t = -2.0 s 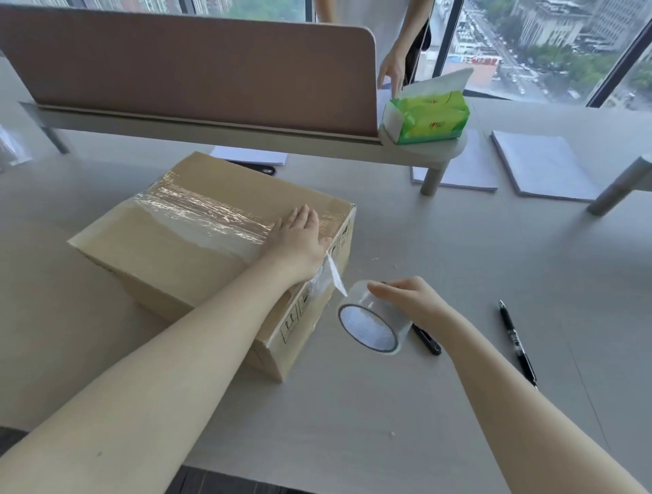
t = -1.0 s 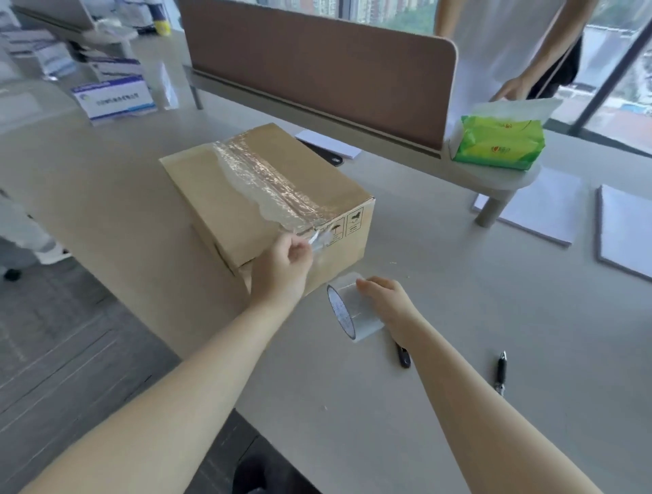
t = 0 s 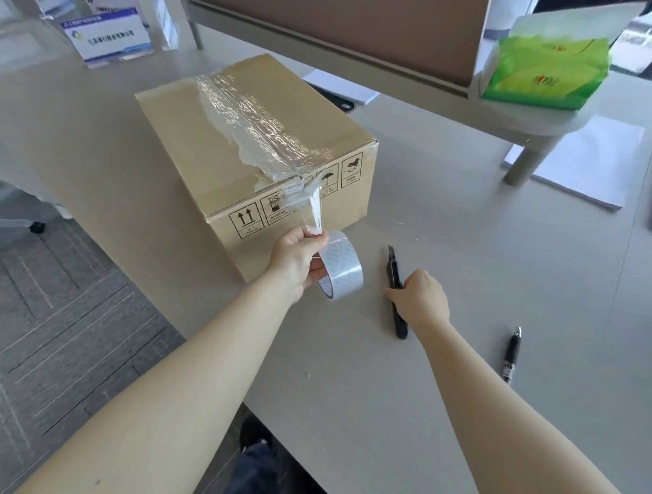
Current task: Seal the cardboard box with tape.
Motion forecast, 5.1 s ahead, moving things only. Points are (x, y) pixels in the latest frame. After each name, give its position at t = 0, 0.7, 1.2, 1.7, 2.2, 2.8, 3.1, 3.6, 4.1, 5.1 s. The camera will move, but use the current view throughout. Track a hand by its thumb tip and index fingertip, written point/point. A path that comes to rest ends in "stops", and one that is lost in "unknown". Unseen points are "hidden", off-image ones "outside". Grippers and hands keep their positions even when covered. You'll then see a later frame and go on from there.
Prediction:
roll of clear tape: (339, 265) (339, 267) (340, 269) (339, 269) (339, 288) (395, 252) (453, 223) (485, 193) (468, 203) (490, 161)
black utility knife: (395, 291) (367, 222) (343, 221) (358, 214) (397, 310) stops
left hand: (329, 237)/(324, 237) (325, 240)/(326, 233) (324, 238)/(328, 232) (325, 242)/(328, 238) (335, 260)/(340, 256) (413, 211)/(424, 205) (473, 158)/(465, 154) (498, 155)/(486, 168) (489, 151)/(472, 156) (458, 102)/(460, 108)
right hand: (391, 289)/(407, 291) (365, 222)/(354, 208) (341, 211)/(335, 206) (370, 207)/(365, 212) (398, 291)/(404, 305) (419, 202)/(420, 196) (493, 159)/(500, 155) (519, 122)/(518, 122) (532, 107)/(530, 110) (484, 131)/(486, 126)

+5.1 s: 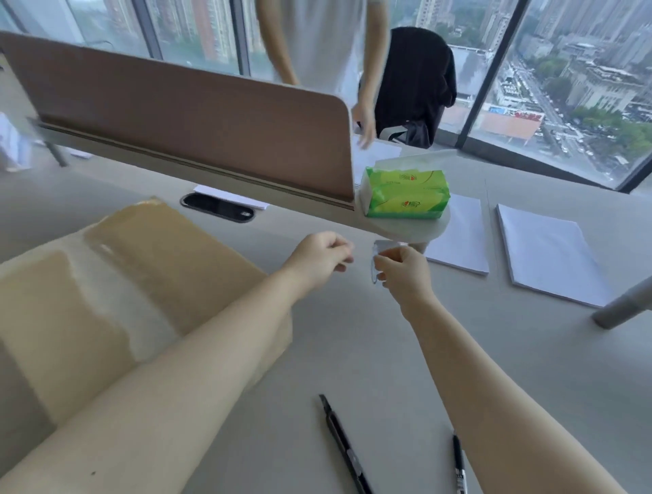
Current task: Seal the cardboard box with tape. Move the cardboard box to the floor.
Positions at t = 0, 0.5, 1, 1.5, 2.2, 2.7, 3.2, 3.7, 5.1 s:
taped cardboard box: (132, 306) (132, 306) (132, 306) (132, 306) (132, 306) (165, 327) (164, 319) (188, 306) (128, 376)
left hand: (347, 244)/(351, 248) (157, 348)/(175, 345) (204, 360)/(185, 318) (222, 376)/(186, 324) (211, 371)/(180, 321) (143, 329)/(148, 329) (59, 282)/(59, 262) (68, 241)/(70, 255) (96, 234)/(113, 255)
right hand: (375, 258)/(376, 259) (239, 362)/(245, 367) (237, 374)/(243, 396) (235, 376)/(236, 401) (258, 370)/(287, 386) (208, 346)/(221, 374) (207, 341)/(234, 344) (241, 295)/(251, 313) (152, 483)/outside

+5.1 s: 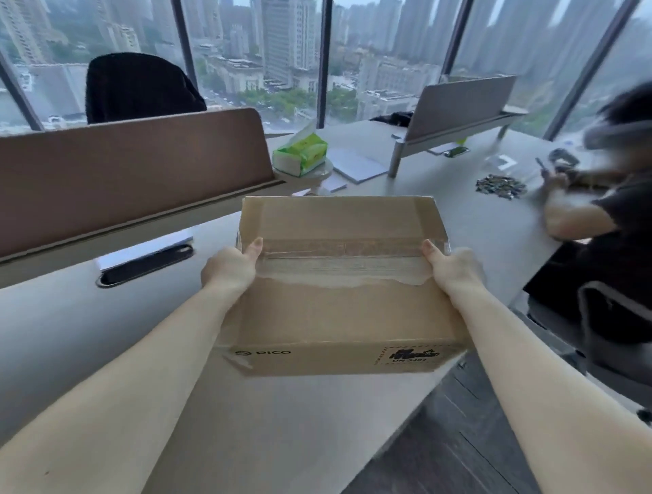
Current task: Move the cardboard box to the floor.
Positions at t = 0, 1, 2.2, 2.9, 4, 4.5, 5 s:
taped cardboard box: (344, 282) outside hidden hidden outside outside outside
left hand: (257, 235)/(245, 264) outside outside unknown

